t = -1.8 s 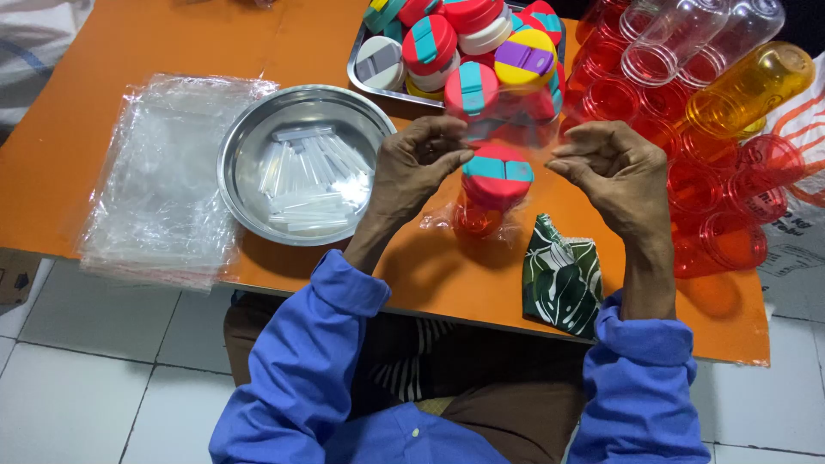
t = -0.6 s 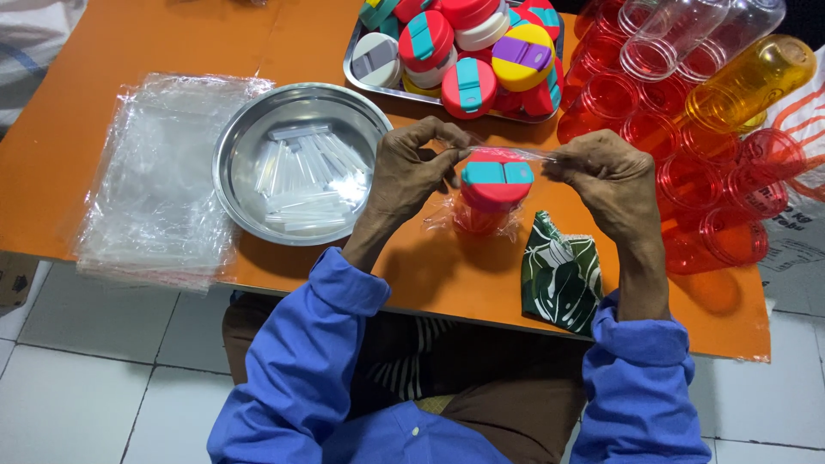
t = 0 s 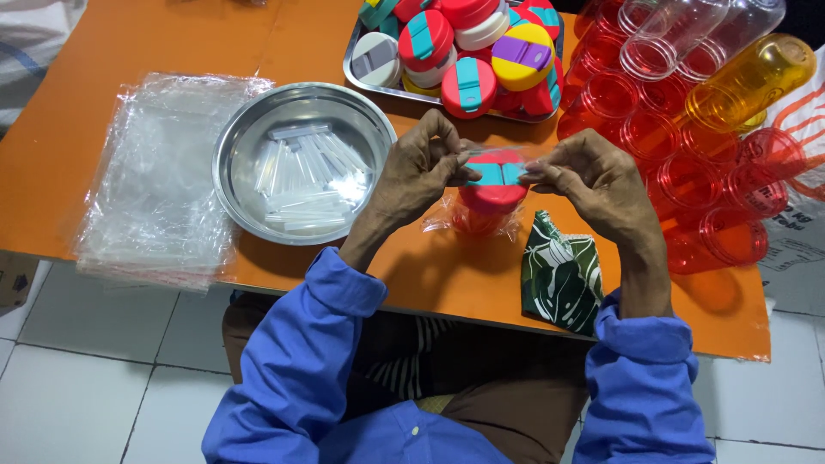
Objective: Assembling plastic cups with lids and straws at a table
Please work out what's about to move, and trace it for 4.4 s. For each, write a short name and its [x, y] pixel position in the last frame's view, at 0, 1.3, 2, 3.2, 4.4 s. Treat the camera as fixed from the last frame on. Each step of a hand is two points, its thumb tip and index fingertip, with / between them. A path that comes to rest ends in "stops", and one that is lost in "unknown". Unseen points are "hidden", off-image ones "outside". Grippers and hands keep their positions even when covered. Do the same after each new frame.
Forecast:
left hand: [469, 150]/[465, 147] [424, 166]/[467, 168] [469, 202]/[466, 163] [458, 210]/[476, 164] [452, 208]/[491, 204]
right hand: [546, 169]/[543, 157] [659, 162]/[542, 182] [538, 190]/[542, 175] [527, 208]/[542, 159] [531, 221]/[517, 224]

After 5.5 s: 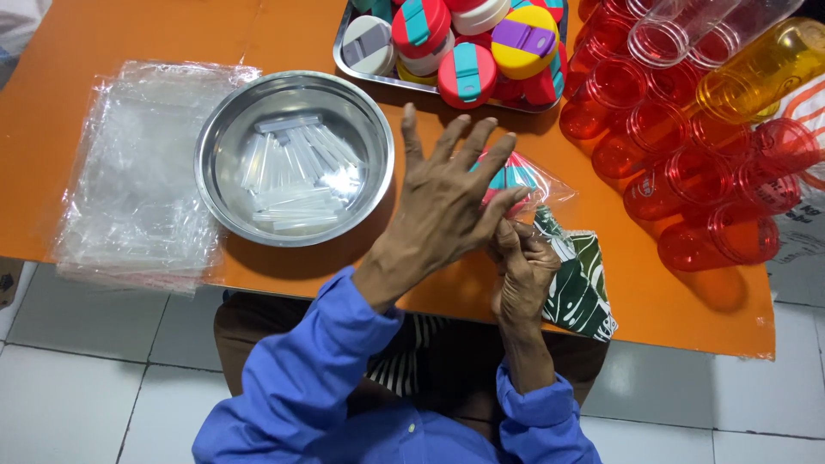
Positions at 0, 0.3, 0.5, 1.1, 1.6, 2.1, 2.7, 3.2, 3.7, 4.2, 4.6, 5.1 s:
clear plastic bag: [522, 187] [524, 186] [523, 186] [516, 188] [514, 187] [511, 188] [510, 190] [501, 189] stops
left hand: [516, 191]/[511, 139] [529, 187]/[512, 148] [525, 188]/[504, 142] [514, 224]/[498, 143] [502, 224]/[500, 141] [498, 220]/[504, 140] [504, 224]/[504, 142] [508, 224]/[504, 143] [494, 229]/[503, 145] stops
right hand: [501, 222]/[496, 241] [494, 217]/[493, 220] [489, 220]/[489, 219] [488, 224]/[485, 225] [481, 222]/[481, 221] [483, 224]/[482, 222] [502, 261]/[505, 260] [490, 221]/[519, 151] [491, 223]/[518, 153] [492, 221]/[519, 150] [490, 222]/[519, 154] [497, 222]/[522, 155]

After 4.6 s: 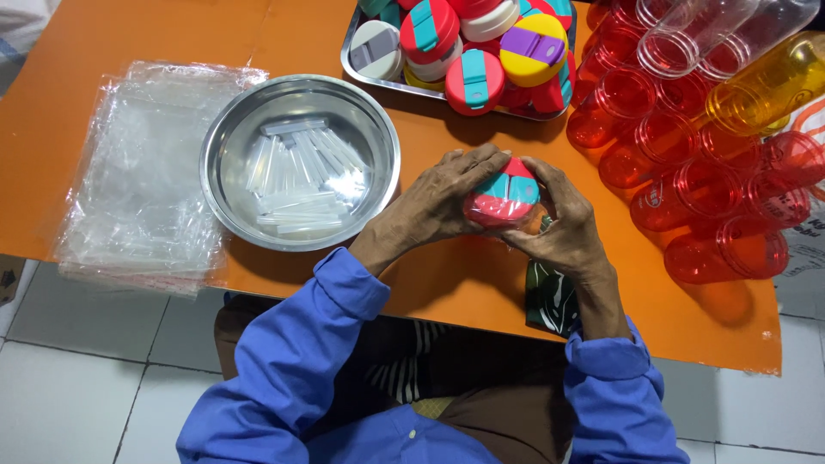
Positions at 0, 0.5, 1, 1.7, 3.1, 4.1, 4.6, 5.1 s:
clear plastic bag: [503, 198] [504, 197] [502, 197] [500, 194] [485, 197] [492, 192] stops
left hand: [494, 231]/[512, 156] [494, 234]/[508, 160] [484, 245]/[512, 143] [485, 230]/[495, 146] [495, 255]/[463, 204] [469, 220]/[458, 185] [473, 224]/[461, 188] [455, 218]/[439, 181]
right hand: [492, 228]/[523, 161] [499, 228]/[527, 162] [500, 238]/[528, 158] [508, 229]/[526, 155] [487, 226]/[516, 154] [561, 198]/[523, 163] [559, 204]/[524, 170] [601, 214]/[533, 148]

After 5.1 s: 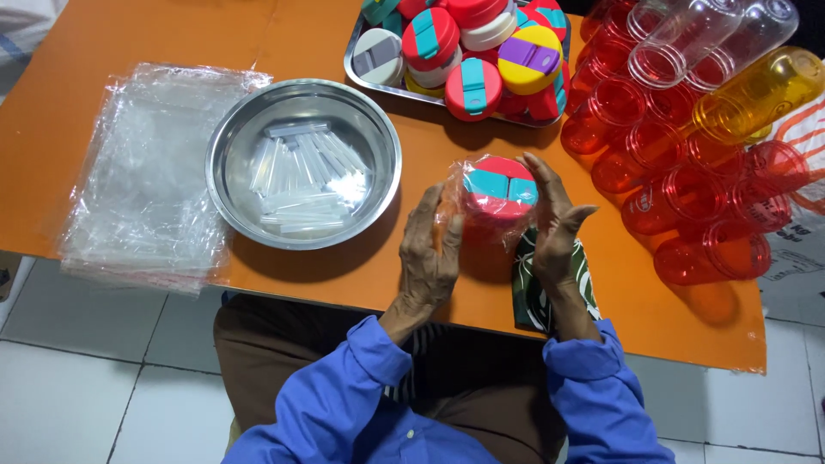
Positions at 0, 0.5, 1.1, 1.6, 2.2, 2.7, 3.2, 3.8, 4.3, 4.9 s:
red cup with red and teal lid: [498, 197] [500, 196] [502, 196] [500, 195] [503, 197] [505, 194] [499, 163] [385, 36] outside outside
clear plastic bag: [492, 200] [500, 200] [504, 201] [503, 198] [506, 201] [507, 197] [503, 166] [399, 37] outside outside
left hand: [456, 220]/[441, 185] [514, 230]/[492, 144] [512, 205]/[501, 152] [499, 227]/[510, 154] [480, 232]/[502, 165] [492, 234]/[508, 156] [494, 202]/[500, 119] [396, 74]/outside outside outside
right hand: [598, 216]/[531, 154] [577, 225]/[546, 174] [515, 235]/[542, 170] [500, 232]/[551, 145] [496, 233]/[519, 169] [499, 230]/[522, 172] [494, 201]/[521, 132] [463, 151]/[476, 101] [426, 160]/[427, 143] [404, 177]/[422, 139]

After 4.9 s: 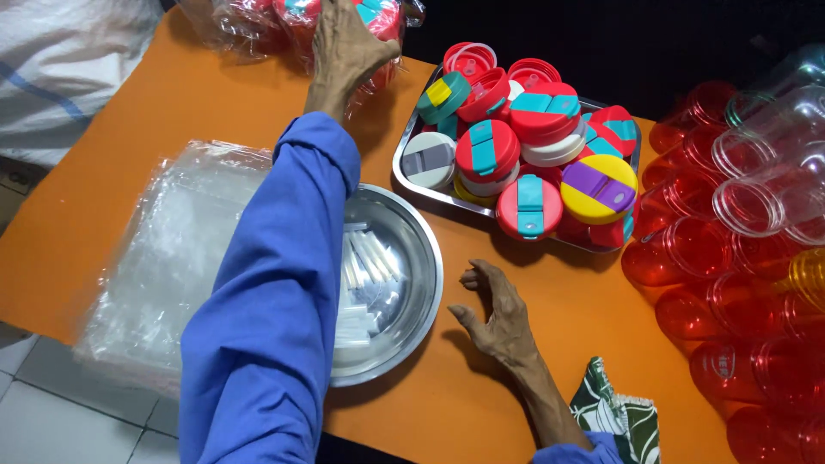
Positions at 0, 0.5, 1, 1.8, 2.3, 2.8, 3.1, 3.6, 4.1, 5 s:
red cup with red and teal lid: [378, 36] [376, 20] [370, 29] [366, 28] [365, 27] [361, 33] [363, 49] stops
clear plastic bag: [383, 41] [380, 24] [374, 33] [371, 32] [370, 31] [367, 38] [364, 53] stops
left hand: [397, 46]/outside [391, 35]/outside [402, 38]/outside [387, 47]/outside [390, 52]/outside [355, 28]/[344, 33] [406, 152]/[397, 150] [528, 358]/[522, 347] [504, 330]/[498, 316] [497, 337]/[492, 289]
right hand: [451, 307]/[473, 263] [448, 311]/[471, 264] [449, 310]/[470, 263] [447, 311]/[468, 267] [446, 310]/[467, 266] [467, 288]/[465, 259] [472, 280]/[463, 264] [501, 258]/[473, 259] [502, 264]/[492, 260] [492, 273]/[487, 273]

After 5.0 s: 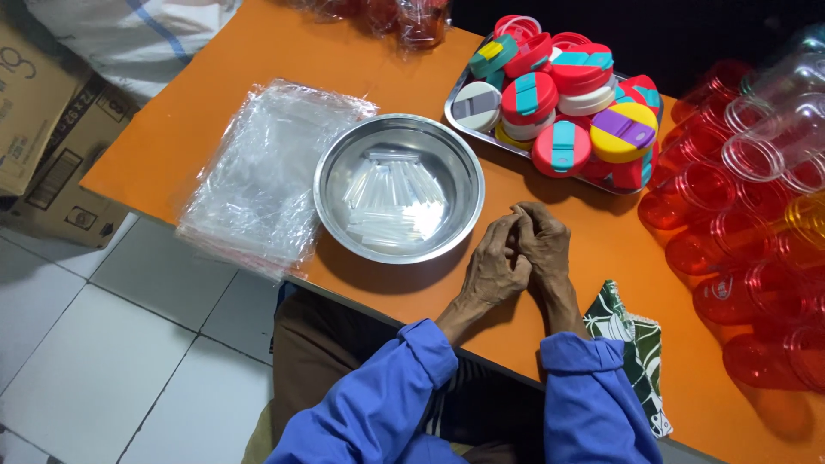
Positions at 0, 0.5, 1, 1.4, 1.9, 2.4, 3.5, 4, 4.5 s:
green and white leaf-print cloth: [627, 347] [627, 347] [627, 347] [627, 347] [650, 363] [655, 327] [787, 330] [787, 330] [662, 321]
translucent red cup without lid: [776, 360] [776, 360] [776, 360] [776, 360] [776, 360] [776, 360] [809, 380] [676, 351] [539, 254]
left hand: [521, 258]/[520, 215] [525, 263]/[524, 217] [523, 264]/[525, 223] [531, 262]/[532, 232] [537, 269]/[540, 247] [617, 344]/[630, 297] [754, 408]/[795, 378] [685, 393]/[702, 297] [555, 285]/[533, 230]
right hand: [521, 208]/[515, 210] [526, 218]/[515, 206] [551, 222]/[551, 219] [561, 220]/[567, 206] [630, 372]/[670, 347] [637, 319]/[639, 308] [762, 370]/outside [645, 335]/[746, 345] [582, 332]/[635, 310]

